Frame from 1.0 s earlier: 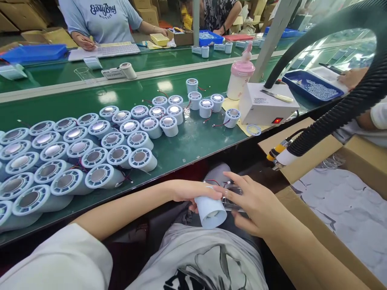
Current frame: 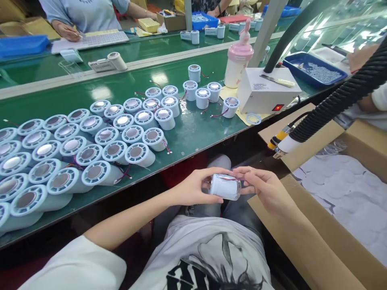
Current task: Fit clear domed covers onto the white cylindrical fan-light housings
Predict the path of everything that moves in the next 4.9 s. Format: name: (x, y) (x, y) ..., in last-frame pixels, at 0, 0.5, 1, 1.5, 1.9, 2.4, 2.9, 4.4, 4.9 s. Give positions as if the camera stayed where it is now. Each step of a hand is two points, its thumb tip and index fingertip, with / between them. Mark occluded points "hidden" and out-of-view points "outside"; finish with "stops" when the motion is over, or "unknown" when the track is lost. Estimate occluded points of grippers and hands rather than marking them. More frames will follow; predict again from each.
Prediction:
pale blue cylindrical housing: (224, 187) (225, 188) (226, 192) (225, 191) (226, 192) (225, 193) (223, 187) hidden (171, 62)
clear domed cover: (230, 188) (233, 190) (234, 193) (234, 193) (234, 193) (234, 194) (229, 190) hidden (172, 66)
pale blue cylindrical housing: (155, 139) (155, 139) (155, 139) (155, 139) (155, 139) (155, 139) (155, 139) (155, 139) (148, 144)
left hand: (225, 204)/(232, 174) (224, 209)/(231, 173) (222, 214)/(234, 175) (221, 215)/(233, 175) (221, 214)/(234, 176) (220, 217)/(236, 179) (222, 201)/(228, 169) unknown
right hand: (244, 176)/(241, 186) (235, 204)/(235, 182) (239, 200)/(237, 181) (242, 183)/(236, 181) (240, 175)/(234, 189) (237, 175)/(230, 203) (237, 200)/(236, 181) unknown

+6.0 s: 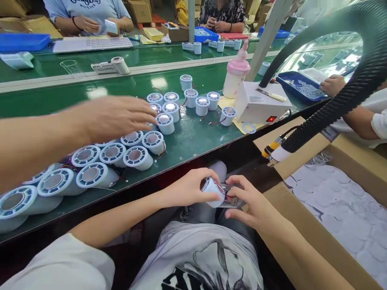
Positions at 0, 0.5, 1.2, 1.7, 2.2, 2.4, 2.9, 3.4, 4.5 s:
pale blue cylindrical housing: (212, 192) (223, 189) (222, 198) (224, 203) (225, 202) (225, 202) (226, 203) (225, 199) (224, 204)
clear domed cover: (232, 196) (229, 190) (230, 200) (233, 204) (234, 204) (235, 205) (234, 205) (231, 201) (239, 210)
left hand: (222, 201)/(222, 186) (225, 209)/(229, 177) (223, 220)/(230, 181) (219, 230)/(234, 185) (218, 228)/(234, 185) (218, 229)/(234, 185) (219, 230)/(234, 191) (222, 222)/(231, 181) (210, 223)/(227, 185)
right hand: (228, 205)/(229, 204) (236, 194)/(235, 193) (232, 218)/(232, 194) (239, 212)/(234, 192) (241, 194)/(234, 193) (241, 188)/(234, 198) (235, 183)/(228, 217) (233, 217)/(231, 190) (241, 224)/(242, 208)

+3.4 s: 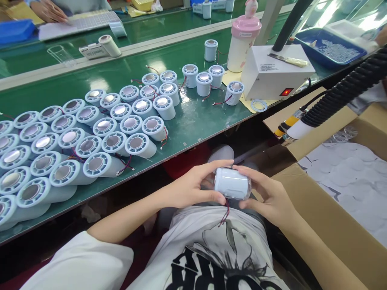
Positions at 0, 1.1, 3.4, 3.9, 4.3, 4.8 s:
clear domed cover: (238, 184) (246, 193) hidden hidden hidden hidden
pale blue cylindrical housing: hidden hidden (234, 179) (224, 188) (219, 177) (225, 177)
clear domed cover: hidden hidden outside (250, 174) (235, 177) (232, 179)
left hand: (229, 206)/(237, 164) (216, 207)/(233, 168) (244, 164)/(239, 177) (239, 174)/(234, 183) (231, 195)/(229, 168) (227, 193)/(229, 163)
right hand: (240, 200)/(238, 174) (249, 206)/(251, 191) outside (249, 179)/(238, 168) (231, 184)/(234, 185) (235, 189)/(230, 176)

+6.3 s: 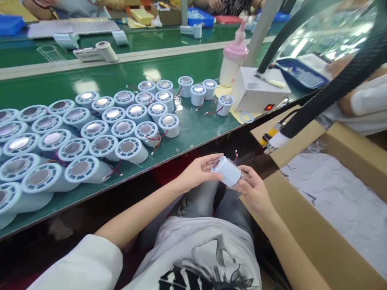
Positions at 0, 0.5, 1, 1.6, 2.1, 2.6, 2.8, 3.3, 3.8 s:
pale blue cylindrical housing: (227, 171) (263, 159) (262, 158) (237, 197) (235, 202) (234, 203) (233, 202) (254, 171) (253, 168)
clear domed cover: (232, 175) (265, 165) (264, 163) (246, 199) (244, 205) (243, 206) (242, 205) (259, 177) (259, 175)
left hand: (226, 181)/(226, 156) (269, 154)/(264, 151) (264, 154)/(259, 149) (229, 221)/(244, 180) (226, 229)/(244, 186) (221, 228)/(241, 188) (219, 229)/(240, 187) (253, 175)/(256, 157) (248, 174)/(251, 157)
right hand: (239, 181)/(238, 170) (268, 169)/(264, 166) (266, 166)/(259, 163) (244, 215)/(248, 191) (251, 202)/(244, 192) (250, 184)/(240, 204) (244, 185)/(237, 215) (250, 171)/(243, 175) (249, 168)/(240, 171)

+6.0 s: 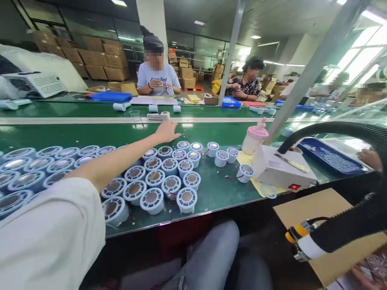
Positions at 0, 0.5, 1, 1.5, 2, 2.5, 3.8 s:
pale blue cylindrical housing: (187, 200) (187, 205) (202, 207) (219, 284) (228, 280) (236, 289) outside
clear domed cover: hidden hidden outside (248, 279) outside outside outside
left hand: (190, 139)/(190, 135) (176, 208)/(189, 225) (205, 192)/(203, 217) (233, 286)/(237, 286) outside/(242, 270) outside/(244, 262) outside/(250, 284)

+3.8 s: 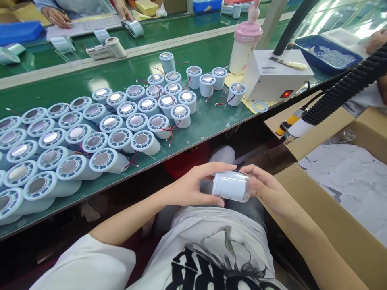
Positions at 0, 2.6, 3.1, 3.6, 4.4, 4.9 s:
pale blue cylindrical housing: (230, 186) hidden (131, 43) stops
clear domed cover: (239, 188) hidden (135, 50) stops
pale blue cylindrical housing: (181, 116) (181, 116) (173, 121) (194, 133) (223, 176) (227, 178)
right hand: (248, 178)/(240, 176) (329, 118)/(321, 119) unknown

